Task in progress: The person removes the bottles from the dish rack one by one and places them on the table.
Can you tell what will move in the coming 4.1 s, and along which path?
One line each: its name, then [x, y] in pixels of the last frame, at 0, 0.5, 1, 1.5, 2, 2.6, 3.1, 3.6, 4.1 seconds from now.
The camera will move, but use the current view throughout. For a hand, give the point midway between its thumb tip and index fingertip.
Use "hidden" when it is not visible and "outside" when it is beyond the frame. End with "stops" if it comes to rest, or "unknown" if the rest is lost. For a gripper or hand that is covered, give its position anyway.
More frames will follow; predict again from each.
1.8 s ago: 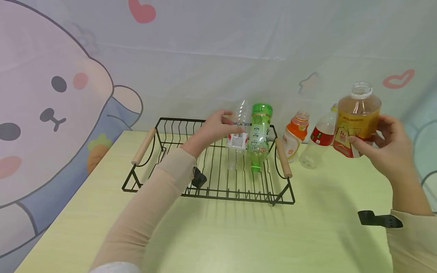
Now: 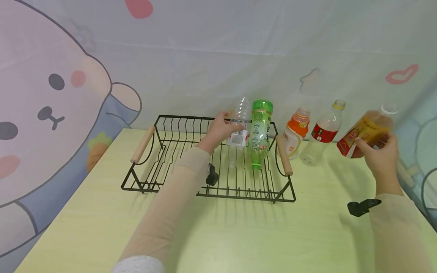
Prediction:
red and yellow iced tea bottle: [366, 133] [357, 140] [350, 145] [346, 147] [344, 149] stops
clear water bottle with red and white label: [239, 132] [239, 132] [239, 132] [239, 132] [239, 131] [239, 130] [238, 126] [236, 123] [238, 119]
left hand: [233, 120] [232, 122] [236, 123] [236, 124] [236, 130] [236, 131] [234, 125] [232, 121] [234, 120]
right hand: [357, 133] [350, 141] [344, 145] [340, 147] [338, 148] [337, 148] [341, 146] [359, 136] [372, 123]

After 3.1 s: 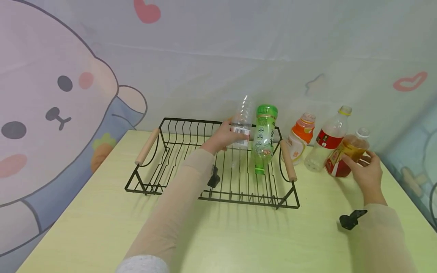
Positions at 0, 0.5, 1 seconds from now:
right hand: [347, 152] [365, 142] [378, 129]

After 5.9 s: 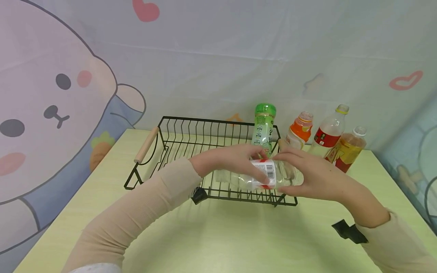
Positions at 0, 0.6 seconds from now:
clear water bottle with red and white label: [261, 174] [271, 164]
left hand: [263, 169] [261, 160]
right hand: [270, 172] [280, 166]

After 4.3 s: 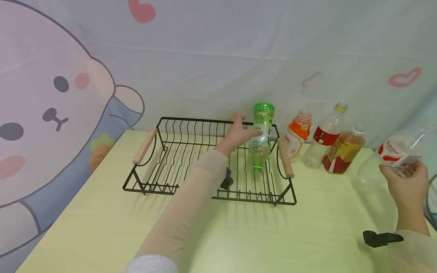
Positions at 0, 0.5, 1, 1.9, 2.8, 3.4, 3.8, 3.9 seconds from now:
clear water bottle with red and white label: [394, 155] [386, 160] [382, 162] stops
green tea bottle: [261, 136] [261, 136] [261, 136] [260, 136] [259, 124] [256, 116] [258, 117] [261, 119]
left hand: [250, 124] [251, 129] [253, 135] [256, 139] [252, 129] [247, 123] stops
right hand: [382, 159] [375, 165] [365, 165] [366, 166] [389, 160] [408, 146] [409, 131] [401, 130]

